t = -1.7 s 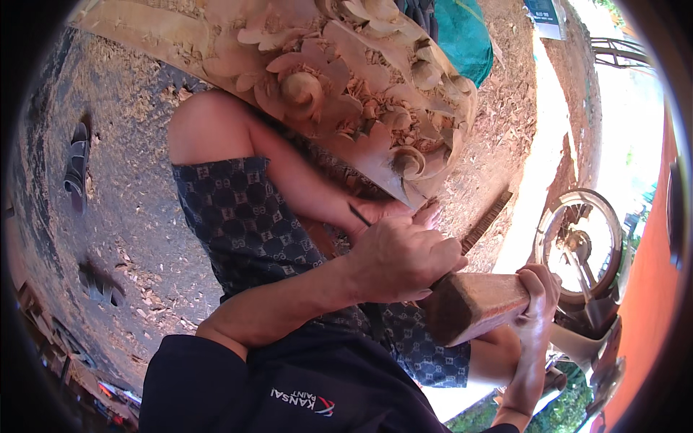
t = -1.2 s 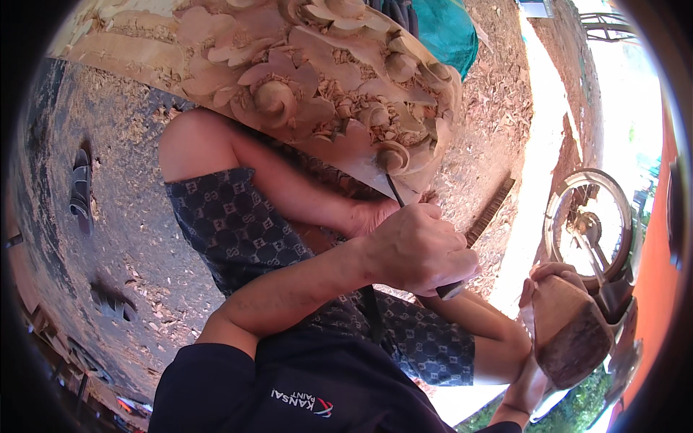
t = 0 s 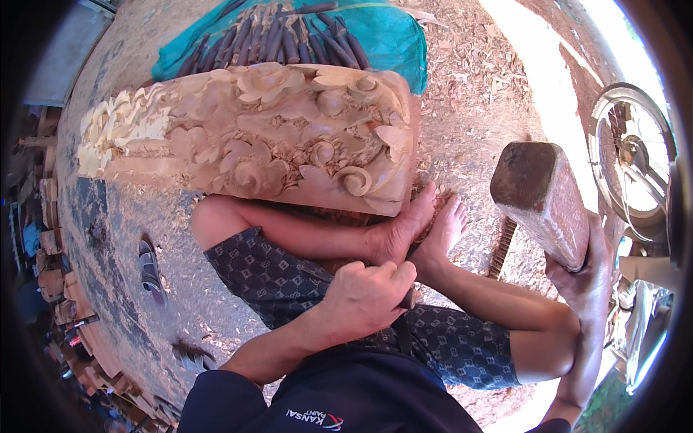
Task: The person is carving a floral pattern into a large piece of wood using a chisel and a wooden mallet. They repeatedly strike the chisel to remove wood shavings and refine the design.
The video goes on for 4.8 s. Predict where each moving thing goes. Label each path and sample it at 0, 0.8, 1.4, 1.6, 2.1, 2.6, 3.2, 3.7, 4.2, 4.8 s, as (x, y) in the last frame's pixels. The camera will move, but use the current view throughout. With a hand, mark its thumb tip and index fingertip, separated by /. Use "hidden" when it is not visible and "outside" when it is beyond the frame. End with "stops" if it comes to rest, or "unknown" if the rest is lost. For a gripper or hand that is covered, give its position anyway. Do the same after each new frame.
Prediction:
wooden mallet: (547, 211) (321, 105) (267, 170) (272, 187) (267, 214) (296, 224) (603, 151) (609, 163) (507, 277) (632, 193)
flat chisel with dark handle: (405, 297) (265, 202) (299, 205) hidden hidden hidden (414, 249) (407, 238) (407, 230) (414, 242)
left hand: (398, 292)/(398, 281) (248, 182)/(255, 197) (273, 188)/(276, 216) (283, 203)/(290, 214) (313, 229)/(319, 231) (355, 254)/(347, 254) (460, 282)/(448, 273) (451, 254)/(442, 252) (451, 244)/(442, 238) (462, 267)/(441, 256)
right hand: (558, 265)/(573, 212) (429, 147)/(332, 52) (304, 150)/(212, 141) (293, 158)/(209, 155) (272, 202)/(206, 206) (278, 242)/(220, 245) (565, 203)/(594, 155) (564, 216)/(574, 183) (513, 245)/(511, 221) (595, 216)/(595, 180)

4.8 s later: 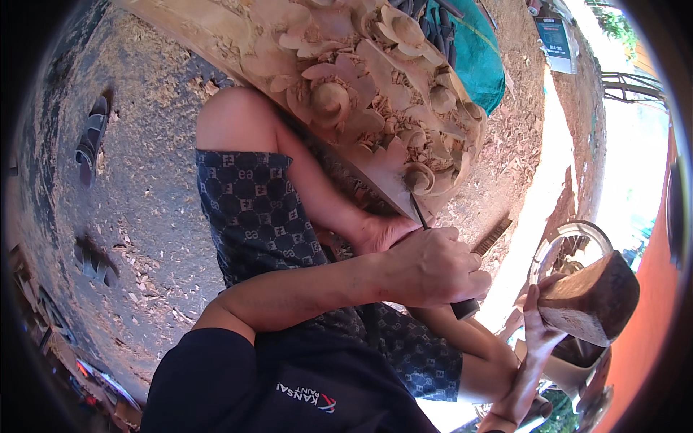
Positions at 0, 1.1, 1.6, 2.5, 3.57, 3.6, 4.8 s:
wooden mallet: (579, 301) (583, 283) (577, 332) (568, 230) (570, 181) (573, 178) hidden
flat chisel with dark handle: (442, 258) (450, 259) (437, 240) (423, 114) (431, 131) (433, 132) (399, 128)
left hand: (473, 295)/(461, 280) (488, 297)/(474, 278) (468, 279)/(456, 259) (458, 89)/(442, 104) (487, 101)/(475, 115) (488, 101)/(477, 115) (437, 82)/(421, 103)
right hand: (550, 301)/(559, 279) (528, 297)/(558, 274) (528, 302)/(554, 287) (536, 273)/(591, 241) (543, 173)/(555, 134) (547, 175)/(558, 138) (454, 216)/(429, 203)

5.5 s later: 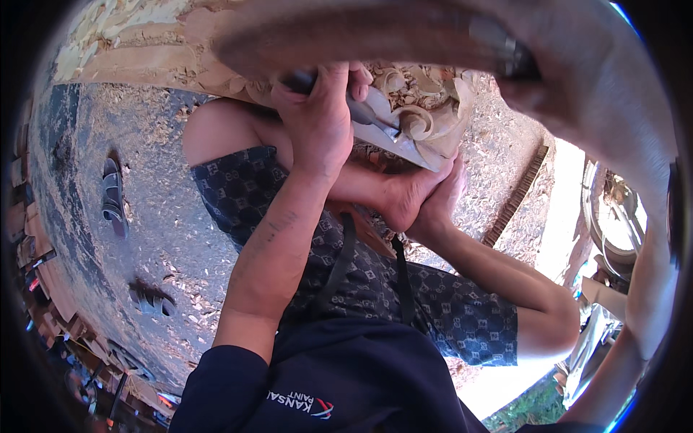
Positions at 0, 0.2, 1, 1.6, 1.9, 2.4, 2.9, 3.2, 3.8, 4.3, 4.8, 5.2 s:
wooden mallet: (433, 38) (531, 12) (362, 56) (329, 114) (412, 120) (608, 167) (633, 215) (546, 249) (634, 244) (570, 281) (610, 284) (526, 259)
flat chisel with dark handle: (341, 103) (344, 107) (341, 126) (332, 144) (370, 158) (482, 209) (462, 197) (453, 186) (457, 201) (451, 196) (452, 197) (431, 193)
left hand: (342, 41)/(345, 67) (335, 49)/(343, 72) (325, 80)/(329, 91) (301, 118)/(299, 101) (317, 125)/(322, 100) (503, 217)/(505, 203) (509, 224)/(502, 217) (506, 200)/(477, 198) (510, 241)/(493, 227) (488, 237)/(475, 209) (486, 239)/(482, 226) (469, 226)/(461, 210)
right hand: (537, 52)/(527, 42) (539, 58)/(532, 28) (481, 110)/(436, 23) (489, 153)/(404, 68) (504, 157)/(396, 80) (579, 216)/(623, 172) (585, 234)/(610, 215) (558, 246)/(587, 222) (583, 234)/(601, 207) (555, 235)/(586, 225) (567, 231)/(619, 220) (545, 248)/(568, 216)

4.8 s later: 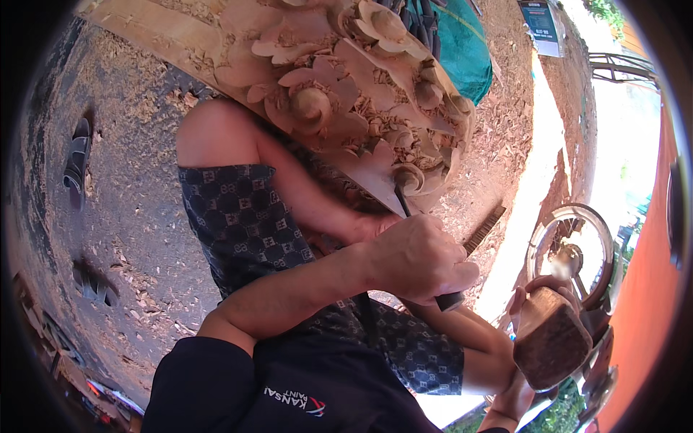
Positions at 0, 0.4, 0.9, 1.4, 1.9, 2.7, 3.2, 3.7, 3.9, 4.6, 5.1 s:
wooden mallet: (550, 330) (470, 305) (544, 266) (499, 272) (495, 273) (497, 273) (502, 269) (506, 243) (497, 214) (437, 204) (440, 203)
flat chisel with dark handle: (426, 249) (410, 244) (320, 227) (314, 228) (320, 223) (375, 229) (361, 232) (362, 242) (365, 244) (364, 252) (358, 248)
left hand: (449, 287)/(448, 277) (436, 275)/(433, 262) (354, 247)/(374, 188) (326, 240)/(370, 185) (328, 233)/(377, 185) (380, 244)/(419, 189) (365, 250)/(410, 189) (365, 262)/(406, 193) (368, 265)/(405, 194) (377, 272)/(395, 198) (373, 265)/(395, 196)
right hand: (517, 287)/(563, 285) (494, 297)/(520, 277) (520, 259)/(533, 253) (490, 255)/(498, 252) (488, 255)/(496, 251) (488, 252)/(496, 249) (491, 249)/(498, 246) (493, 228)/(499, 228) (483, 209)/(491, 208) (430, 203)/(429, 198) (429, 201)/(432, 198)

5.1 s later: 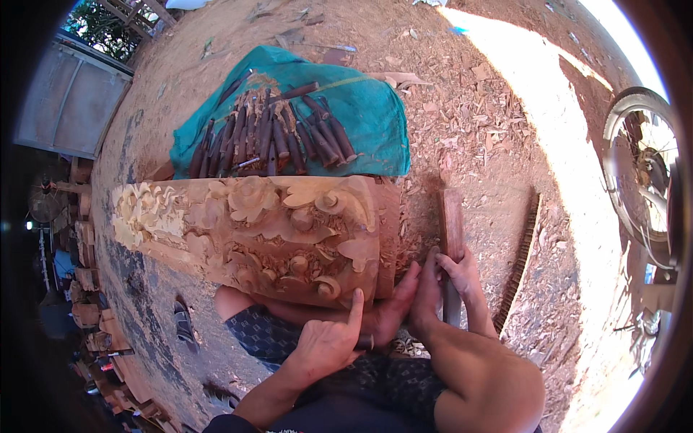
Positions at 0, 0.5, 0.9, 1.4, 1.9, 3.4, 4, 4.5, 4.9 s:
wooden mallet: (452, 249) (461, 240) (458, 243) (464, 240) (480, 281) (458, 345) stops
flat chisel with dark handle: (336, 341) (335, 337) (341, 333) (323, 338) (268, 342) (265, 122) (270, 117) (271, 120) hidden
left hand: (365, 348)/(355, 290) (368, 336)/(361, 283) (364, 337)/(361, 285) (351, 347)/(353, 290) (305, 339)/(290, 331) (270, 152)/(273, 131) (278, 128)/(268, 134) (314, 128)/(314, 118) (341, 148)/(352, 149)
right hand: (436, 256)/(445, 248) (446, 267)/(468, 238) (445, 266)/(461, 238) (447, 255)/(453, 241) (422, 253)/(432, 232) (405, 291)/(444, 258) (406, 294)/(450, 266) (402, 291)/(449, 264) (405, 296)/(452, 262)

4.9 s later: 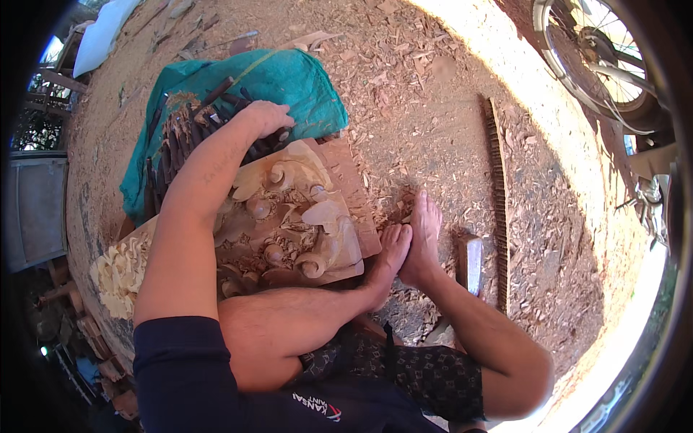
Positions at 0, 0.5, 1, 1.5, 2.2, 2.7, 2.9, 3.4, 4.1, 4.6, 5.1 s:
wooden mallet: (468, 276) (468, 276) (439, 281) (464, 283) (522, 320) (537, 343) (550, 354) (569, 390) (542, 354) (553, 359) (574, 384)
narrow chisel with brown handle: (265, 128) (218, 48) outside (381, 361) (403, 331) (397, 326) (399, 327) (398, 326) (419, 302) stops
left hand: (276, 130)/(288, 127) (220, 53)/(217, 41) unknown
right hand: (395, 248)/(428, 195) (402, 233)/(441, 177) (483, 202)/(495, 190) (456, 288)/(480, 275) (483, 340)/(515, 324) (482, 356)/(502, 348) (490, 363)/(506, 357) (513, 390)/(555, 367) (510, 367)/(517, 364) (489, 367)/(503, 357) (520, 380)/(565, 353)

